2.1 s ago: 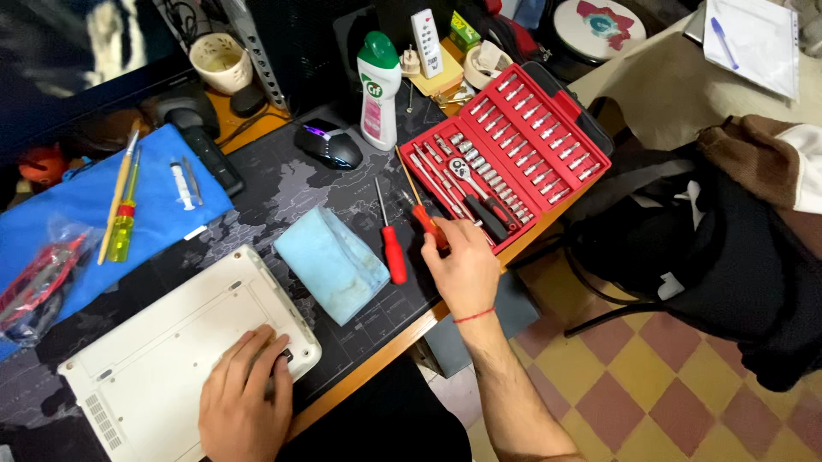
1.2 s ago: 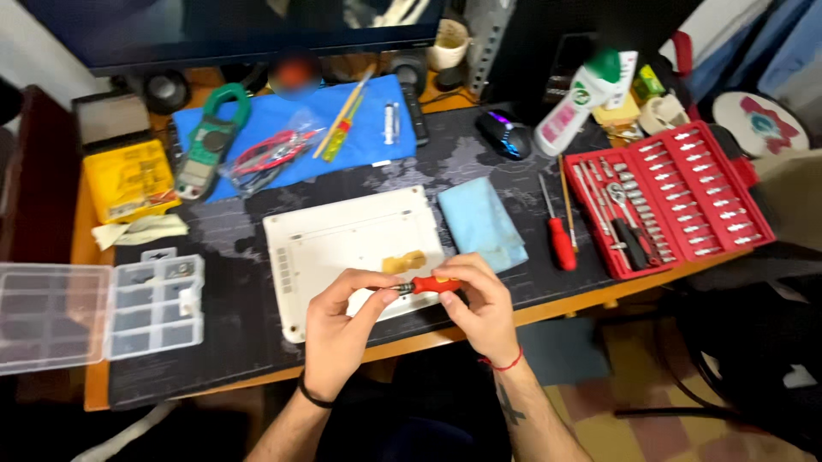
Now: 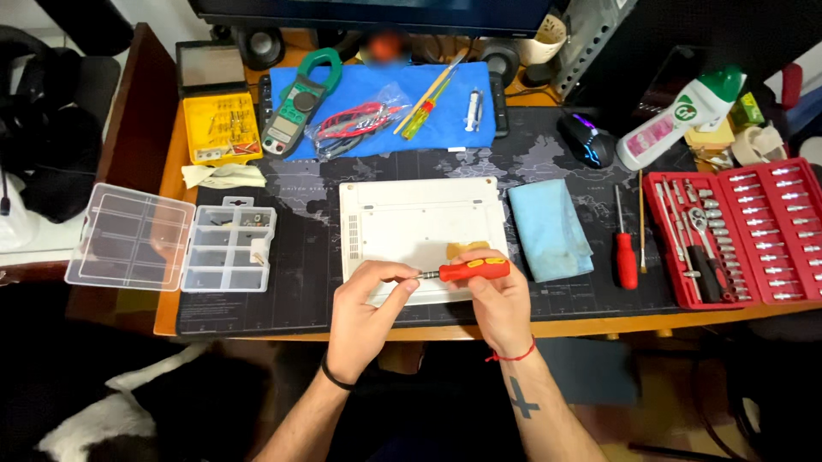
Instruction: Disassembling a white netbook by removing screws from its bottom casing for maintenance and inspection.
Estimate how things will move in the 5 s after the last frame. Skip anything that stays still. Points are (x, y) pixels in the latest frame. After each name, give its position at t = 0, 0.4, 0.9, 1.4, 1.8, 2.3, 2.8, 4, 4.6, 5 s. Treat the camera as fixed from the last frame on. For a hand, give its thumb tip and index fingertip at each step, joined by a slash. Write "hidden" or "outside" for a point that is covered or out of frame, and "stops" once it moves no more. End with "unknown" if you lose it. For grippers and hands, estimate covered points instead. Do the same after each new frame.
red and yellow screwdriver: (467, 269) (457, 219) (382, 203) (387, 206) (385, 213) (374, 223) (378, 226) (378, 214) stops
clear plastic compartment box: (187, 244) (187, 244) (187, 244) (187, 244) (187, 244) (187, 244) (187, 244) (187, 244) (220, 241) (245, 232)
left hand: (415, 281)/(414, 274) (360, 261)/(344, 234) (397, 273)/(345, 212) (398, 289)/(355, 218) (398, 288)/(356, 218) (398, 286)/(356, 217) (398, 288)/(356, 217) (325, 268)/(324, 248) (297, 271)/(293, 251) (330, 266)/(325, 245)
right hand: (470, 275)/(464, 256) (456, 226)/(472, 176) (378, 217)/(377, 180) (387, 217)/(385, 184) (385, 225)/(378, 193) (373, 230)/(364, 209) (374, 236)/(369, 215) (382, 219)/(378, 196) (384, 216)/(379, 191) (378, 223)/(373, 196)

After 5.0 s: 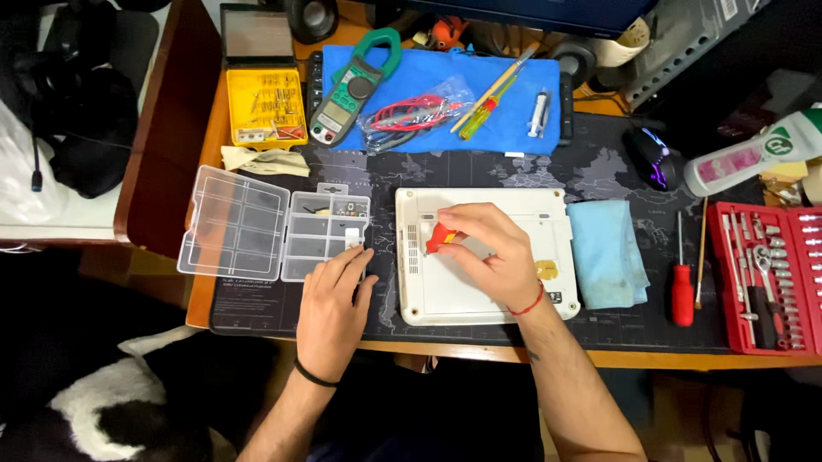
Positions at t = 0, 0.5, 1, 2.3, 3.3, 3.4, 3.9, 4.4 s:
red and yellow screwdriver: (442, 236) (442, 242) (438, 244) (443, 235) (440, 239) (441, 239) (447, 234) (472, 221)
left hand: (372, 277)/(369, 255) (420, 286)/(412, 254) (419, 279)/(415, 251) (421, 281)/(419, 251) (421, 280)/(418, 250) (420, 280)/(418, 250) (414, 266)/(419, 248) (420, 257)/(425, 254)
right hand: (437, 245)/(438, 218) (436, 252)/(443, 226) (436, 250)/(434, 226) (449, 240)/(438, 211) (439, 249)/(441, 224) (442, 245)/(441, 227) (454, 237)/(443, 207) (469, 224)/(476, 192)

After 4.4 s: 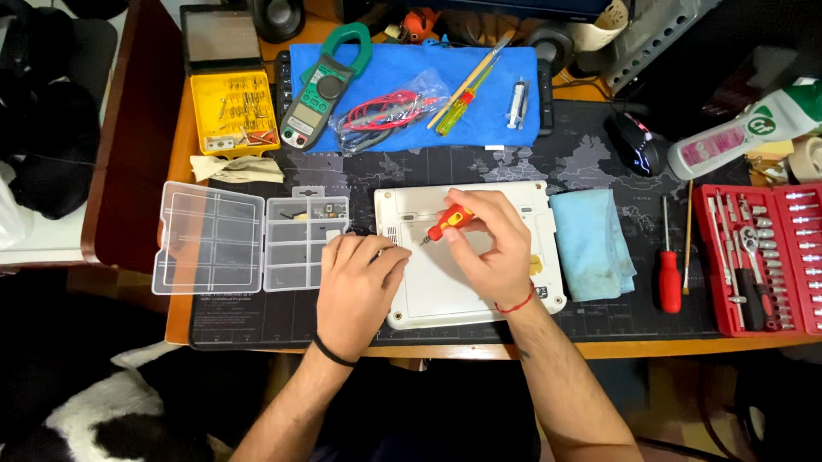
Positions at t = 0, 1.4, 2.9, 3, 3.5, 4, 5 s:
red and yellow screwdriver: (450, 222) (426, 236) (414, 243) (412, 242) (420, 244) (422, 244) (427, 244)
left hand: (402, 259)/(406, 257) (397, 273)/(396, 254) (391, 276)/(392, 242) (391, 277)/(391, 240) (398, 275)/(394, 241) (402, 274)/(398, 245) (409, 275)/(404, 247)
right hand: (447, 226)/(452, 193) (423, 241)/(419, 212) (423, 249)/(416, 232) (429, 245)/(414, 236) (428, 242)/(410, 229) (430, 243)/(412, 228) (439, 242)/(419, 227)

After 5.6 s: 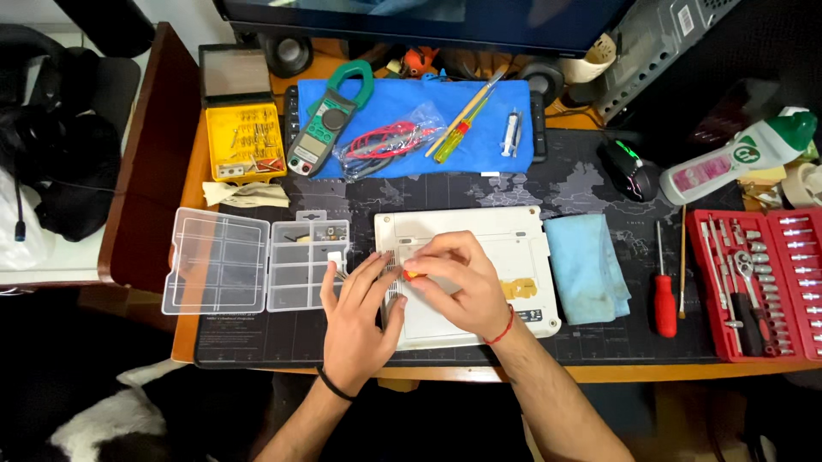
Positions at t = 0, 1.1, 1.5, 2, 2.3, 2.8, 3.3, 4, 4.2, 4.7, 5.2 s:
red and yellow screwdriver: (412, 271) (409, 268) (431, 255) (441, 247) (431, 248) (429, 248) (432, 251) (433, 252) (432, 253) (439, 250) (461, 233)
left hand: (400, 297)/(402, 270) (401, 293)/(399, 272) (401, 280)/(405, 274) (393, 278)/(399, 275) (347, 278)/(352, 271) (302, 292)/(299, 281) (269, 287)/(268, 274) (277, 289)/(280, 275) (274, 290)/(278, 275) (236, 295)/(252, 279) (327, 295)/(349, 284)
right hand: (415, 278)/(409, 266) (412, 271)/(404, 254) (435, 258)/(432, 238) (443, 250)/(447, 227) (434, 253)/(441, 231) (435, 255)/(441, 235) (437, 259)/(446, 239) (437, 261)/(447, 239) (437, 261)/(447, 239) (444, 258)/(457, 234) (467, 240)/(485, 214)

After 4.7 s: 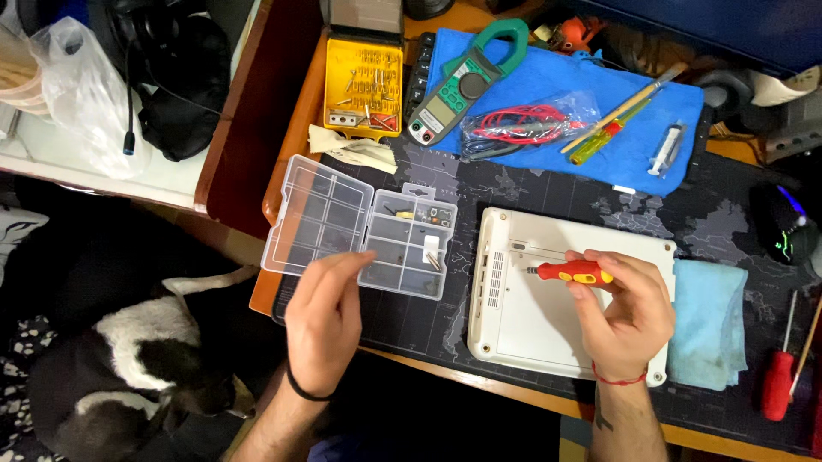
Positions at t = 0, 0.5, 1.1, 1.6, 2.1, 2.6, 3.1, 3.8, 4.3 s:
red and yellow screwdriver: (573, 272) (613, 264) (583, 236) (574, 241) (567, 245) (566, 246) (567, 252) (572, 253) (565, 255)
left hand: (349, 270)/(369, 257) (444, 293)/(474, 289) (530, 317)/(542, 306) (527, 315)/(542, 306) (527, 315)/(542, 308) (521, 313)/(538, 308) stops
right hand: (574, 282)/(605, 262) (618, 274)/(653, 252) (581, 244)/(588, 212) (574, 249)/(582, 219) (565, 253)/(573, 238) (578, 245)/(575, 236) (568, 254)/(560, 238) (570, 260)/(569, 246) (558, 258)/(561, 254)

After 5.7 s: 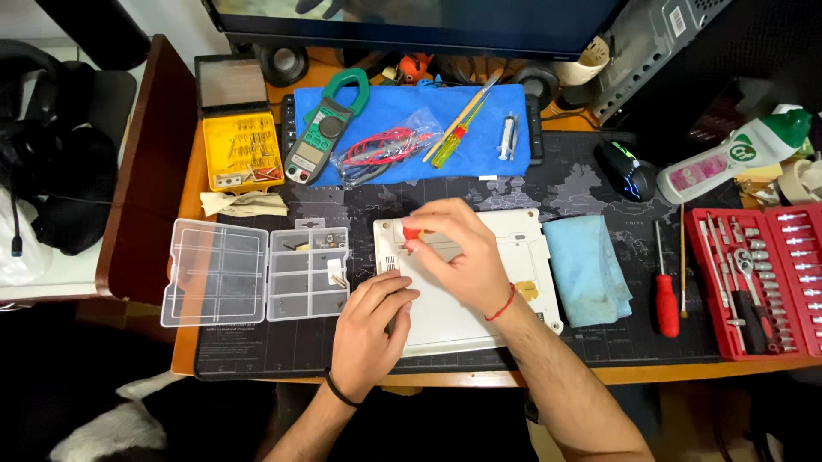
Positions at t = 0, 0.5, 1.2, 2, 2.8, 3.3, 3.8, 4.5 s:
right hand: (410, 237)/(406, 225) (425, 229)/(406, 218) (422, 234)/(404, 219) (412, 237)/(408, 219) (409, 242)/(408, 224) (429, 236)/(410, 216) (427, 235)/(409, 217) (418, 237)/(410, 219)

